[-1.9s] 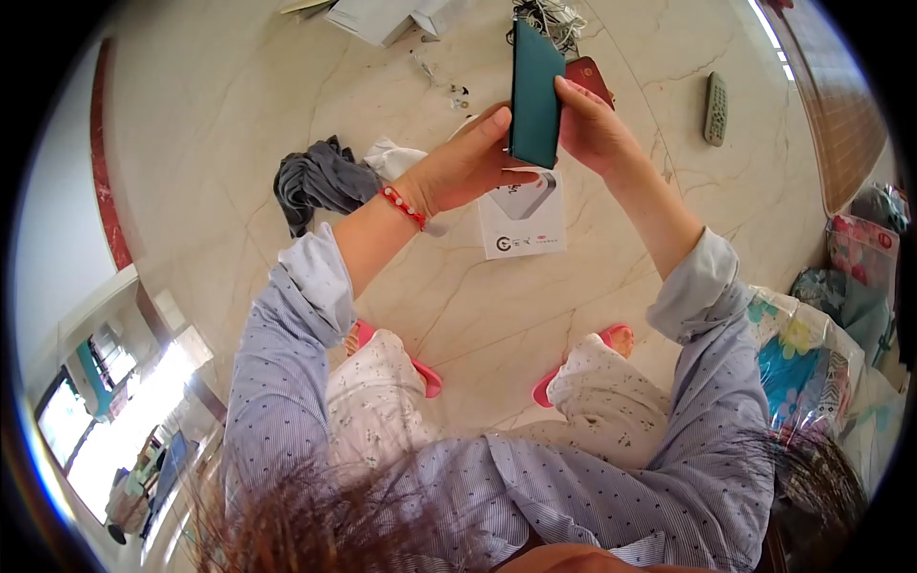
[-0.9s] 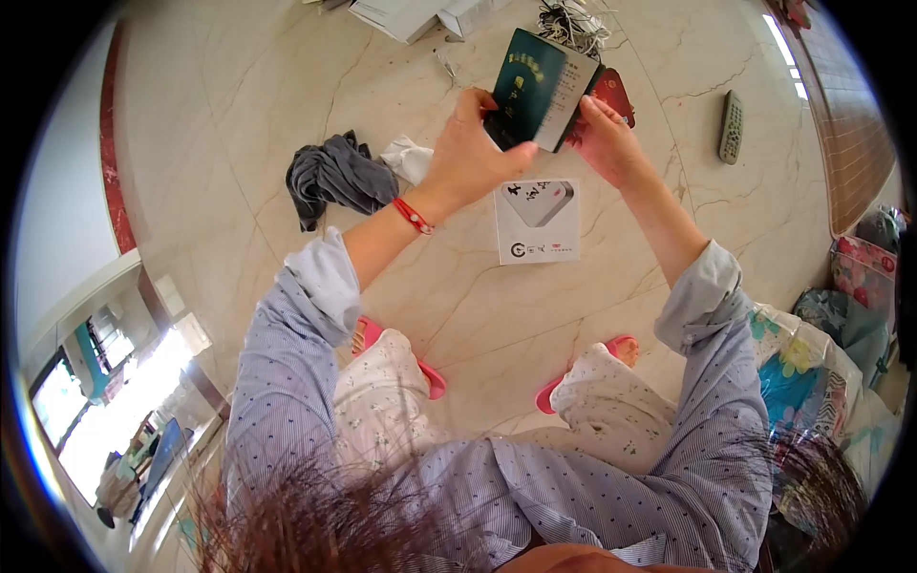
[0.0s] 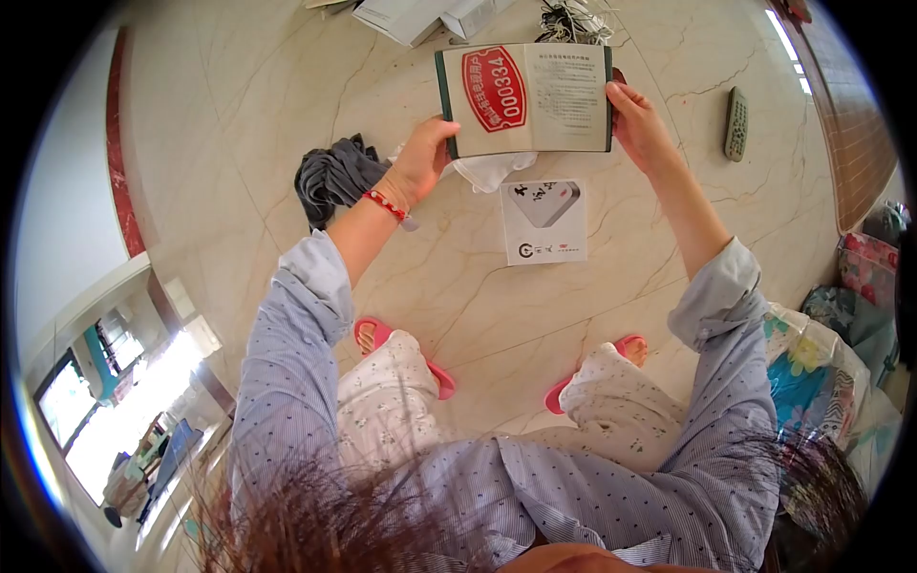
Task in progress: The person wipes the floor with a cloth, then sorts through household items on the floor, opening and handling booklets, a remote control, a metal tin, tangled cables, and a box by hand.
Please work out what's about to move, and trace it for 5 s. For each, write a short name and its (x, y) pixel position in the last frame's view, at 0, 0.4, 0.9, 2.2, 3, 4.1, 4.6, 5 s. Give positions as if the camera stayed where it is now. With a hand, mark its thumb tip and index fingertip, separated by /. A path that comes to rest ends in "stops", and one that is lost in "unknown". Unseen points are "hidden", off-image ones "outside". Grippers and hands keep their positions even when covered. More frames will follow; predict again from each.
dark green booklet: (526, 99) (532, 107) (547, 119) (343, 180) (335, 180) (774, 181) (733, 150) (734, 151)
red square metal tin: (618, 77) (618, 77) (618, 77) (618, 77) (618, 77) (618, 77) (618, 77) (583, 104)
left hand: (451, 122)/(470, 119) (470, 132)/(475, 123) (494, 132)/(506, 130) (367, 214)/(310, 197) (369, 221)/(309, 205) (362, 208)/(313, 181) (377, 205)/(338, 169) (451, 195)/(461, 150)
right hand: (609, 84)/(594, 86) (609, 86)/(595, 89) (579, 104)/(566, 104) (369, 195)/(349, 191) (364, 178)/(365, 165) (771, 207)/(782, 198) (734, 172)/(754, 171) (581, 136)/(623, 76)

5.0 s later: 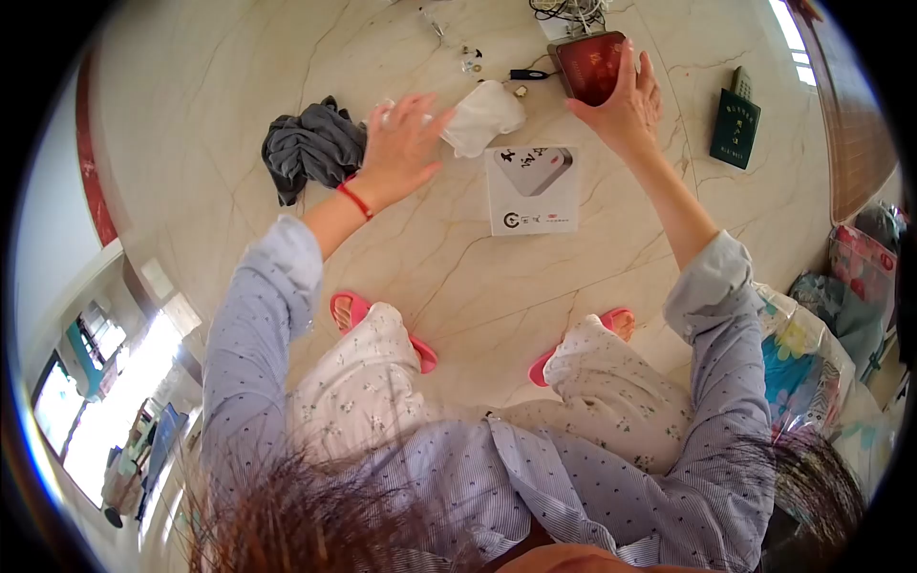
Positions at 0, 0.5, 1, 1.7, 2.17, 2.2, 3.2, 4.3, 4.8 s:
red square metal tin: (589, 67) (672, 90) (673, 110) (673, 110) (673, 110) (673, 110) (665, 107) (516, 166) (523, 167)
red tin lid: (593, 66) (681, 88) (683, 110) (683, 110) (683, 110) (683, 110) (680, 106) (642, 105) (618, 116)
crumpled white plastic bag: (483, 116) (425, 61) (325, 92) (521, 111) (779, 130) (777, 131) (767, 119) stops
left hand: (431, 160)/(444, 111) (383, 65)/(395, 51) (299, 106)/(308, 90) (407, 131)/(416, 123) (417, 132)/(423, 129) (418, 131)/(425, 128) (432, 130)/(437, 124) (498, 207)/(490, 112) (507, 215)/(499, 121)
right hand: (576, 100)/(626, 42) (654, 110)/(706, 69) (520, 117)/(517, 89) (558, 112)/(546, 93) (780, 150)/(784, 150) (778, 152)/(782, 153) (654, 129)/(707, 89) (655, 114)/(626, 80) (601, 145)/(633, 90)

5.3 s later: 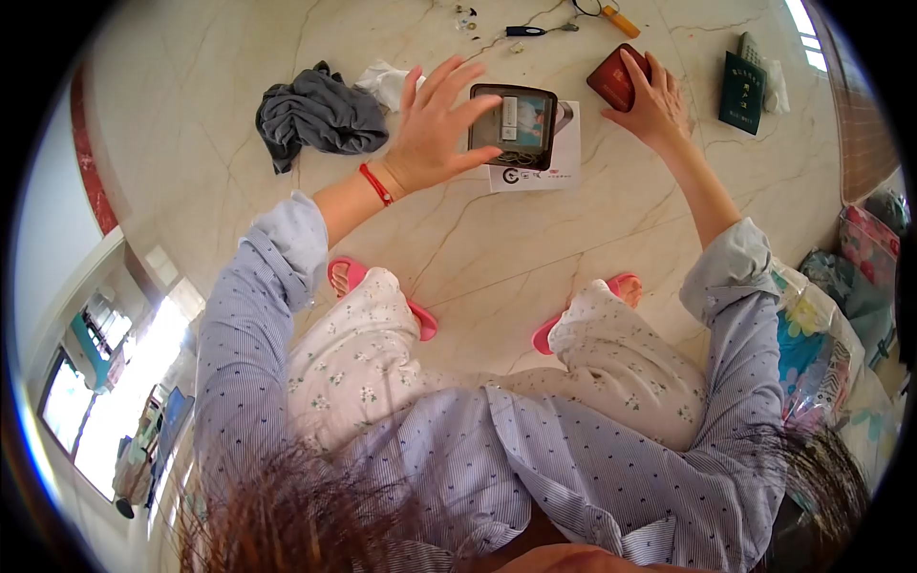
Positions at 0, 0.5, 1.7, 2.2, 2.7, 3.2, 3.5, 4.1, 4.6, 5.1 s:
small clear plastic case: (521, 120) (519, 121) (397, 76) (397, 75) (397, 74) (401, 75) stops
small clear plastic case: hidden hidden (506, 117) (506, 117) (506, 117) (508, 115) (504, 117) (509, 139) (533, 149) (536, 150)
bunch of metal keys: (516, 159) hidden (530, 114) (522, 117) (493, 149) (478, 156) stops
left hand: (491, 159)/(490, 91) (505, 151)/(511, 98) (400, 95)/(401, 68) unknown
right hand: (610, 109)/(625, 52) (608, 112)/(619, 53) (559, 112)/(560, 98) (552, 115)/(549, 105) (530, 141)/(524, 130) (554, 129)/(548, 120) (546, 138)/(535, 118) (540, 137)/(536, 135) (561, 179)/(562, 184) (564, 179)/(564, 185)

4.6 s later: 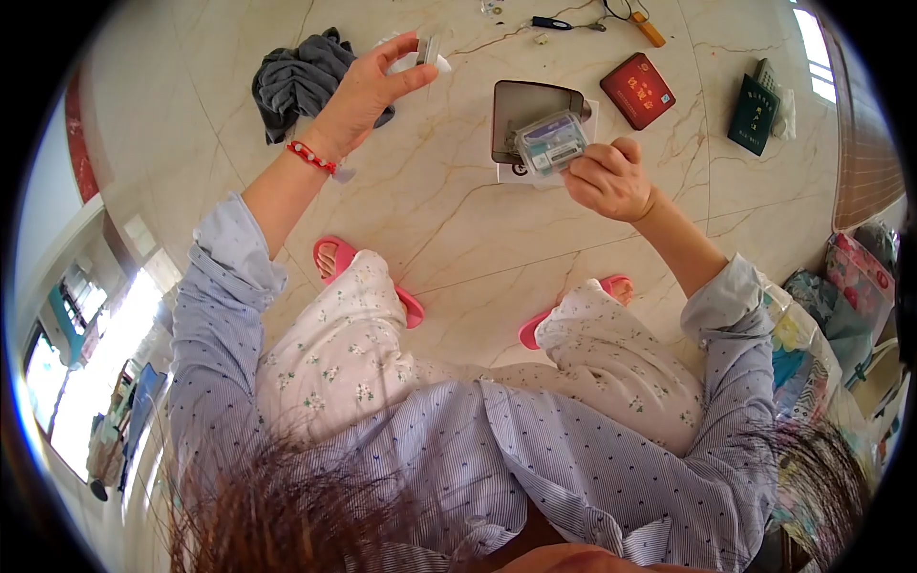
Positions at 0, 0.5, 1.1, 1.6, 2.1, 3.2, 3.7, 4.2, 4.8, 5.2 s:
red square metal tin: (533, 115) (533, 115) (533, 115) (533, 115) (533, 115) (530, 111) (530, 114) (537, 114) (731, 171) (760, 187)
red tin lid: (638, 90) (638, 90) (638, 90) (638, 90) (638, 90) (542, 107) (529, 111) (529, 111) (736, 174) (748, 184)
small clear plastic case: (426, 52) (428, 52) (432, 56) (435, 59) (528, 116) hidden hidden hidden hidden hidden
small clear plastic case: (552, 145) (554, 145) (551, 145) (525, 113) hidden hidden hidden hidden hidden hidden
right hand: (575, 178)/(577, 184) (578, 178)/(579, 184) (578, 175)/(579, 179) (542, 112)/(554, 112) (599, 90)/(593, 71) (555, 150)/(548, 71) (545, 145)/(525, 75) (536, 147)/(515, 83) (706, 179)/(752, 160) (675, 113)/(686, 87)

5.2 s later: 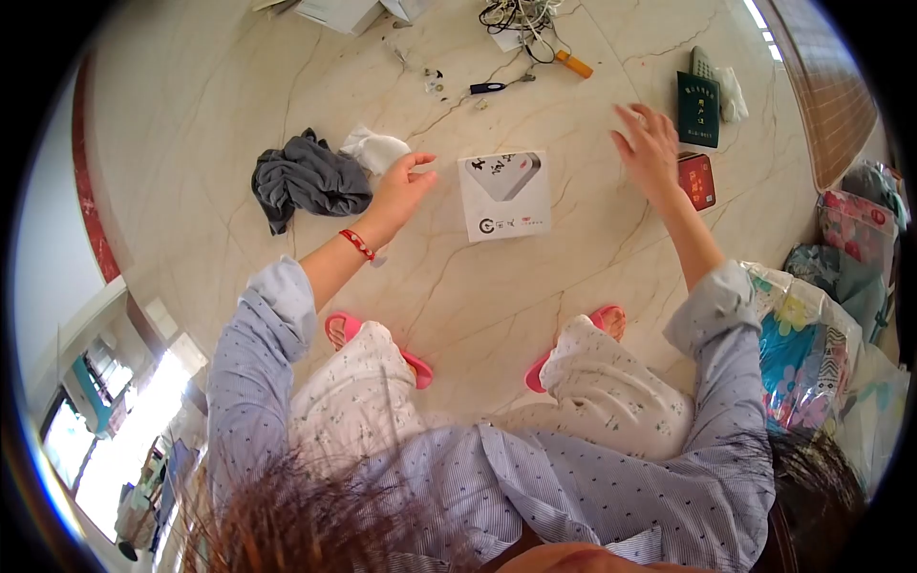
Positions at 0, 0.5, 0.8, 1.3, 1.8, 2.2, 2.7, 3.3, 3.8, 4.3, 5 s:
dark blue key fob: (487, 87) (494, 78) (576, 14) (618, 26) (587, 69) (571, 146) (582, 127) (625, 90) (615, 80) hidden hidden
tangled bundle of cables: (519, 17) (519, 17) (519, 17) (519, 17) (533, 5) (525, 17) (530, 21) outside (522, 4) (608, 54) (642, 95)
left hand: (434, 176)/(432, 161) (424, 169)/(425, 155) (429, 153)/(432, 139) (534, 56)/(542, 23) (557, 75)/(563, 56) (547, 101)/(526, 54) (516, 60)/(502, 9) outside (498, 13)/outside (592, 104)/(604, 47) (592, 168)/(606, 168)
right hand: (616, 135)/(618, 106) (538, 63)/(529, 54) (604, 17)/(605, 2) (652, 31)/(647, 23) (622, 62)/(611, 56) (582, 116)/(562, 105) (588, 100)/(569, 92) (643, 77)/(633, 66) (639, 66)/(626, 57) (635, 51)/(615, 49) (660, 98)/(638, 62)

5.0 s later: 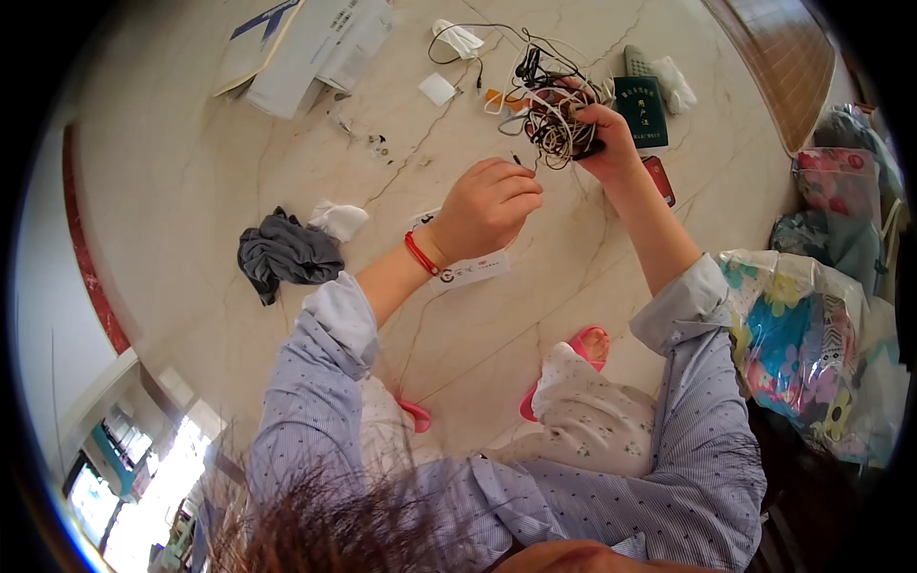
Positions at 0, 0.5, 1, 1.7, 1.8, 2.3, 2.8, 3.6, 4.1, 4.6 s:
tangled bundle of cables: (559, 117) (561, 118) (549, 126) (677, 66) (705, 74) (631, 106) (578, 104) (576, 145) (525, 158) (556, 174)
left hand: (524, 204)/(536, 202) (507, 193)/(519, 188) (492, 176)/(501, 172) (449, 150)/(457, 142) (449, 148)/(455, 137) (574, 104)/(539, 42) (529, 92)/(511, 46) (545, 124)/(553, 130) (492, 126)/(533, 130) (552, 148)/(551, 136)
right hand: (582, 114)/(555, 83) (589, 120)/(562, 85) (575, 135)/(542, 99) (708, 92)/(702, 46) (736, 109)/(734, 61) (685, 96)/(638, 58) (616, 108)/(584, 54) (599, 134)/(576, 109) (536, 190)/(536, 147) (568, 171)/(550, 155)

